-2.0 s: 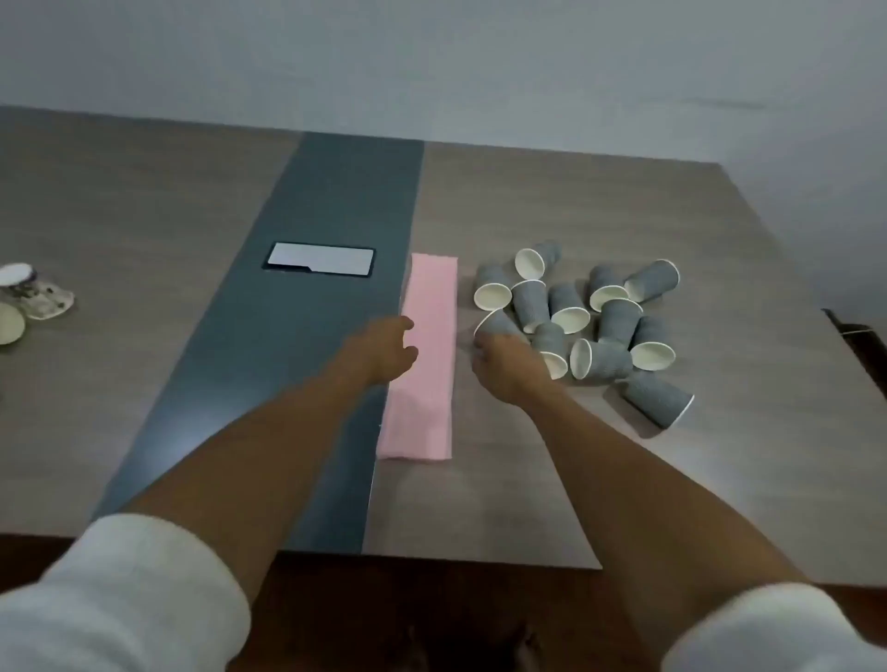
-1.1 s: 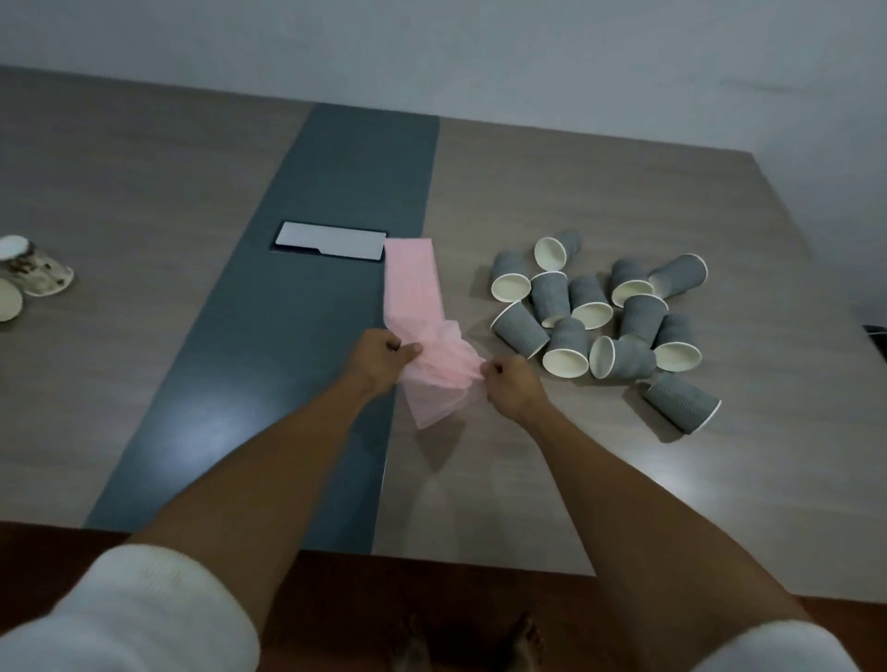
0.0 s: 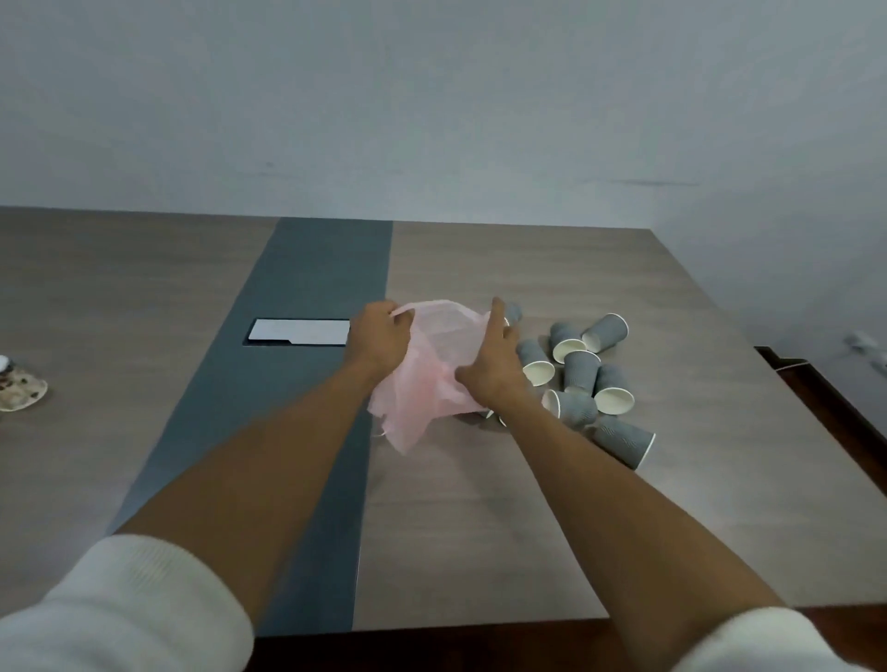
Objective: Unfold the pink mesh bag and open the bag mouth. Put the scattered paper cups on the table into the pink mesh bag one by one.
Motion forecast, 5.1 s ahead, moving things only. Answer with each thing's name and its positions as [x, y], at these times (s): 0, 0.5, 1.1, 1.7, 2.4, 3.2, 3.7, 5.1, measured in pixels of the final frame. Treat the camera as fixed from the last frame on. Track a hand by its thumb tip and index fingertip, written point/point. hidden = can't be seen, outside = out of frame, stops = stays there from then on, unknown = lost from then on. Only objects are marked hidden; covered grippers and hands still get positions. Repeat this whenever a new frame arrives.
pink mesh bag: [431, 367] [436, 386] [466, 367] [458, 390] [440, 414] [413, 344] [413, 359] [398, 325]
gray paper cup: [481, 392] [481, 392] [481, 392] [481, 392] [481, 392] [481, 392] [481, 392] [385, 315]
left hand: [405, 312]/[403, 333] [362, 366]/[376, 363] [378, 321]/[389, 315] [385, 322]/[386, 329] [363, 366]/[371, 362] [362, 312]/[368, 286] [363, 382]/[354, 332] [390, 329]/[389, 276]
right hand: [455, 370]/[493, 303] [535, 385]/[530, 375] [585, 338]/[575, 337] [523, 338]/[537, 318] [524, 367]/[519, 357] [507, 328]/[497, 291] [476, 332]/[465, 312] [422, 336]/[411, 325]

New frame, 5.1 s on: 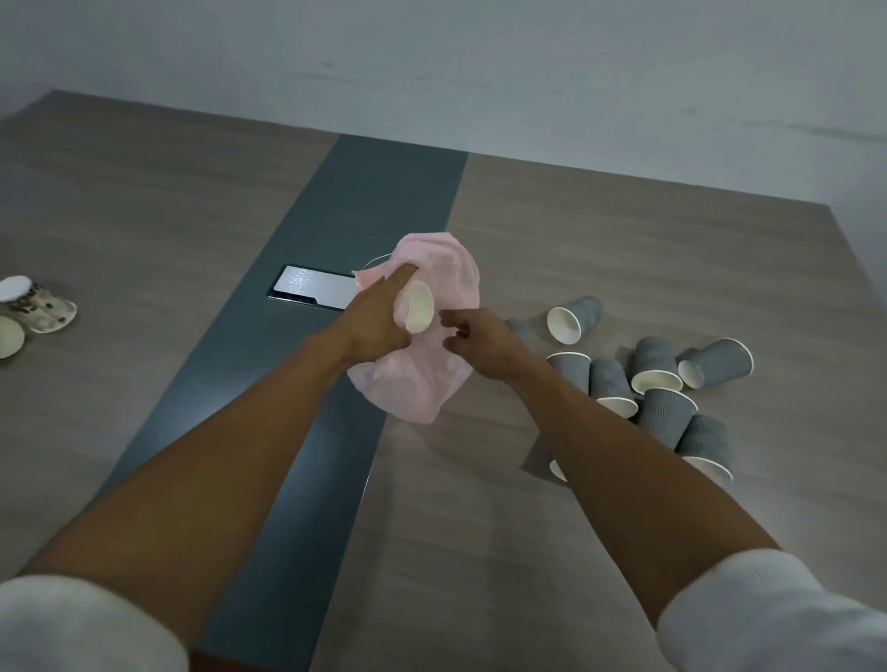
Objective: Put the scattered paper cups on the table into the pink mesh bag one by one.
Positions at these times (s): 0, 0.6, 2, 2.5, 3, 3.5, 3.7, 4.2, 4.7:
pink mesh bag: [420, 333] [404, 331] [386, 335] [436, 299] [494, 327] [490, 355] [489, 360] [493, 357] [505, 343]
gray paper cup: [413, 305] [397, 341] [365, 362] [474, 313] [481, 348] [473, 364] [471, 367] [474, 362] [474, 354]
gray paper cup: [521, 334] [501, 347] [372, 324] [473, 276] [525, 332] [529, 365] [527, 364] [519, 376] [526, 364]
gray paper cup: [568, 370] [568, 370] [568, 370] [568, 370] [568, 370] [568, 370] [553, 355] [505, 310] [515, 324]
left hand: [409, 336]/[419, 261] [381, 321]/[385, 252] [343, 332]/[350, 270] [380, 308]/[374, 267] [473, 360]/[420, 276] [453, 360]/[434, 338] [431, 331]/[448, 307] [461, 313]/[470, 245] [466, 287]/[453, 240]
right hand: [452, 344]/[443, 324] [522, 347]/[519, 323] [430, 357]/[451, 359] [521, 275]/[518, 286] [581, 302]/[566, 298] [563, 347]/[567, 348] [598, 314]/[594, 324] [515, 338]/[512, 331] [591, 355]/[592, 342]

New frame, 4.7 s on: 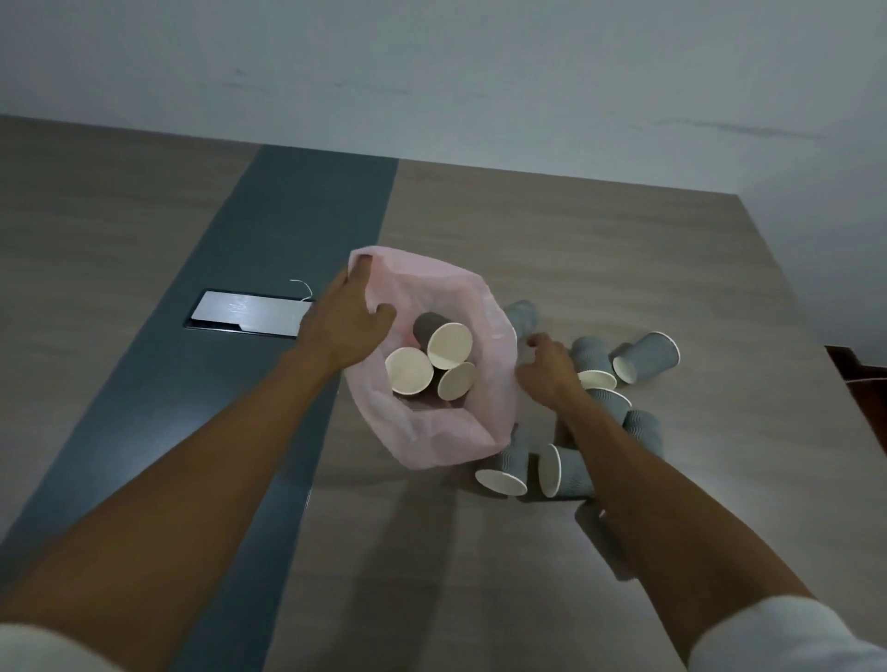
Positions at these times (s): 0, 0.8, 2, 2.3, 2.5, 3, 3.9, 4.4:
pink mesh bag: [432, 360] [436, 365] [425, 383] [429, 375] [431, 365] [439, 357] stops
gray paper cup: [409, 371] [419, 372] [401, 390] [404, 381] [406, 374] [415, 366] [424, 370] [424, 366]
gray paper cup: [442, 339] [456, 359] [454, 351] [452, 347] [455, 347] [462, 341] [470, 342] [472, 341]
gray paper cup: hidden [454, 319] [398, 348] [400, 346] [404, 341] [413, 332] [425, 330] [424, 328]
gray paper cup: [504, 468] [504, 468] [509, 325] [422, 404] [423, 408] [438, 385] [456, 394] [449, 385]
gray paper cup: [520, 319] [520, 319] [520, 319] [520, 319] [520, 319] [515, 322] [435, 431] [433, 424]
gray paper cup: [592, 363] [592, 363] [592, 363] [592, 363] [592, 363] [592, 363] [586, 368] [500, 290]
left hand: [385, 307]/[368, 257] [371, 313]/[385, 261] [370, 381]/[370, 304] [385, 369]/[372, 273] [388, 333]/[375, 273] [381, 305]/[375, 250] [408, 288]/[399, 245] [385, 275]/[397, 239]
right hand: [524, 362]/[525, 348] [487, 315]/[477, 303] [542, 313]/[544, 299] [452, 392]/[448, 379] [535, 316]/[525, 312] [529, 325]/[526, 311] [569, 360]/[587, 352] [517, 290]/[529, 259]

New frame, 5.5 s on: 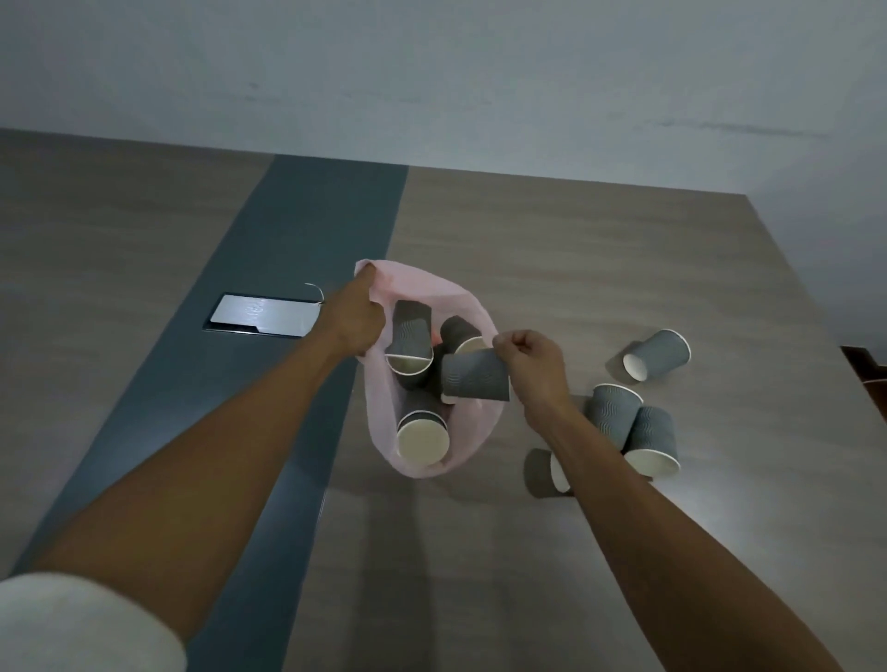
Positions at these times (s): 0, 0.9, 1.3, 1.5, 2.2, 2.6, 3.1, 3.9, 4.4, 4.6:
pink mesh bag: [427, 369] [447, 327] [490, 317] [512, 286] [544, 341] [550, 336] stops
gray paper cup: [410, 331] [397, 309] [430, 323] [441, 311] [478, 348] [485, 339] hidden hidden hidden hidden
gray paper cup: [475, 374] [442, 339] hidden hidden hidden hidden hidden hidden hidden hidden
gray paper cup: [611, 413] [611, 413] [611, 413] [611, 413] [629, 421] [751, 240] [581, 349] [581, 346] [575, 350] [576, 351]
gray paper cup: [657, 355] [657, 355] [657, 355] [657, 355] [657, 355] [657, 355] [657, 355] [678, 240] [519, 311] [522, 311]
left hand: [367, 301]/[369, 262] [362, 266]/[365, 247] [384, 309]/[385, 266] [421, 319]/[402, 235] [490, 393]/[447, 289] [502, 381]/[461, 280] [511, 359]/[469, 266] [510, 353]/[472, 267] stops
right hand: [498, 343]/[496, 348] [514, 321]/[522, 321] [614, 254]/[596, 233] [634, 232]/[642, 177] [628, 394]/[630, 394] [726, 258]/[719, 262] [622, 303]/[610, 295] [703, 267]/[704, 261] [660, 306]/[650, 290] [645, 401]/[654, 374]

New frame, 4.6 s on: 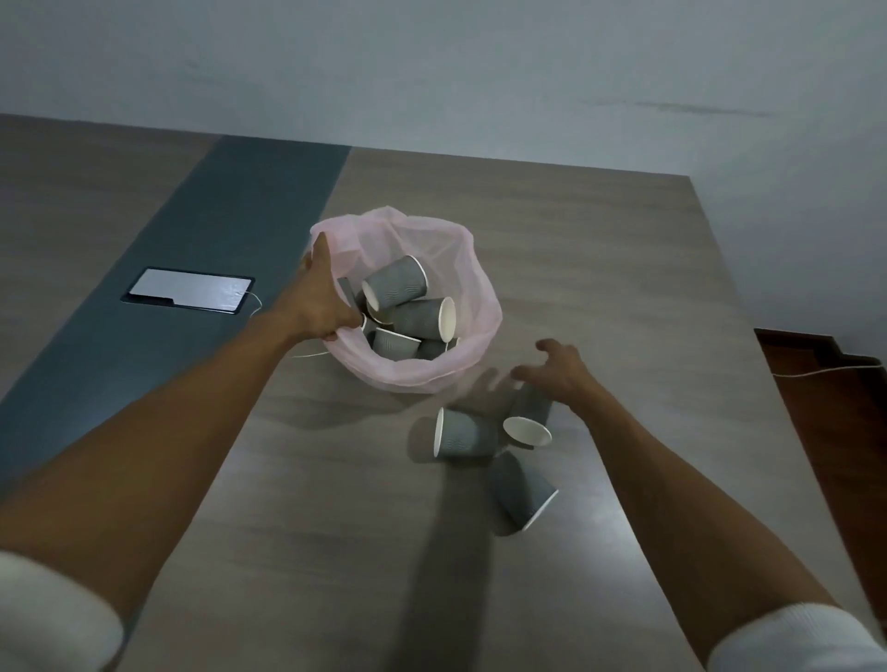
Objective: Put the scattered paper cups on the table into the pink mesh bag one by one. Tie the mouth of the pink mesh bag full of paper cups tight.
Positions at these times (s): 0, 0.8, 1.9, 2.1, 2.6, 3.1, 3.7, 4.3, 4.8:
pink mesh bag: [410, 301] [399, 318] [395, 334] [397, 330] [397, 333] [387, 345] [377, 335] [389, 334] [435, 341]
gray paper cup: [425, 319] [430, 339] [422, 344] hidden hidden hidden hidden hidden hidden
gray paper cup: [395, 283] [412, 283] [391, 292] [387, 294] [386, 300] [380, 313] hidden hidden hidden
gray paper cup: [529, 414] [389, 304] [362, 345] [361, 341] [373, 347] [371, 365] [366, 354] hidden hidden
gray paper cup: [466, 434] [466, 434] [405, 281] [414, 330] [415, 340] [413, 353] [404, 346] hidden hidden
gray paper cup: [523, 489] [523, 489] [523, 489] [523, 489] [523, 489] [504, 420] [369, 303] [378, 308] hidden
left hand: [359, 322]/[328, 235] [368, 350]/[331, 256] [360, 387]/[312, 291] [356, 385]/[310, 290] [370, 380]/[322, 285] [362, 414]/[311, 318] [339, 367]/[298, 309] [287, 289]/[270, 283] [286, 305]/[277, 298]
right hand: [518, 373]/[538, 348] [453, 301]/[445, 286] [432, 289]/[433, 294] [439, 321]/[429, 295] [499, 454]/[506, 423] [493, 403]/[524, 392] [416, 307]/[438, 292] [493, 288]/[501, 278] [648, 269]/[636, 259]

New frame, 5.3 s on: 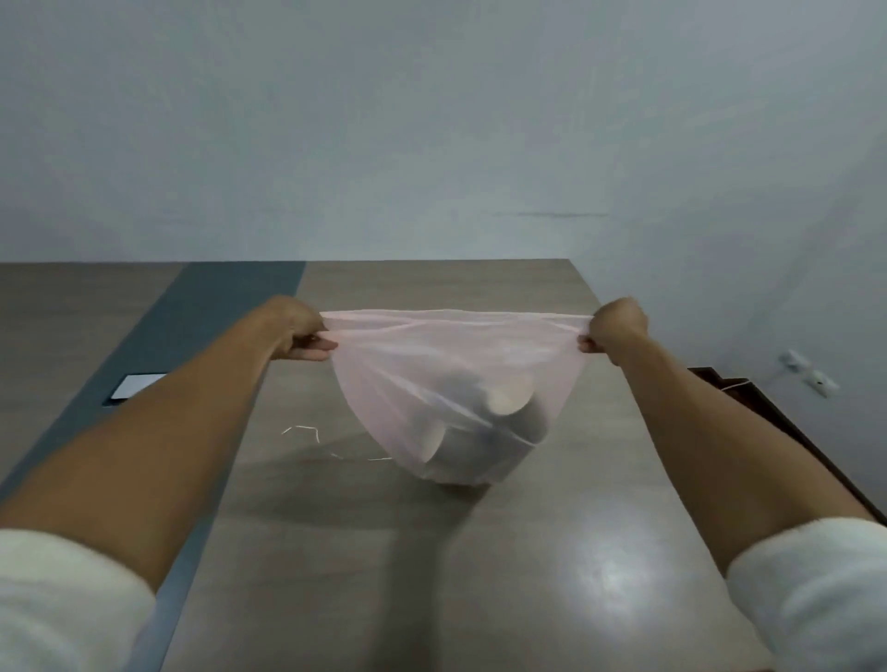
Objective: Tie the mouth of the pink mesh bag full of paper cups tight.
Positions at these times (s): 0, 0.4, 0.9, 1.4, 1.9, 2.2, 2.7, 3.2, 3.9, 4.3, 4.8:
pink mesh bag: [455, 392] [472, 380] [475, 372] [461, 382] [460, 381] [440, 386] [465, 405] [458, 413] [454, 421] [457, 432] [458, 438]
left hand: [319, 335]/[325, 337] [319, 330]/[331, 330] [322, 329]/[330, 317] [349, 344]/[339, 329] [356, 312]/[355, 319] [321, 317]/[318, 334] [448, 337]/[453, 346] [450, 349]/[447, 364] [454, 367]/[446, 374] [448, 378]/[446, 391] [447, 394]/[441, 419]
right hand: [595, 334]/[592, 326] [595, 298]/[586, 296] [618, 289]/[600, 286] [577, 336]/[577, 316] [478, 334]/[483, 282] [473, 314]/[482, 328] [475, 344]/[473, 333] [485, 357]/[490, 375] [481, 371]/[492, 391] [483, 389]/[490, 404] [534, 403]/[531, 396]

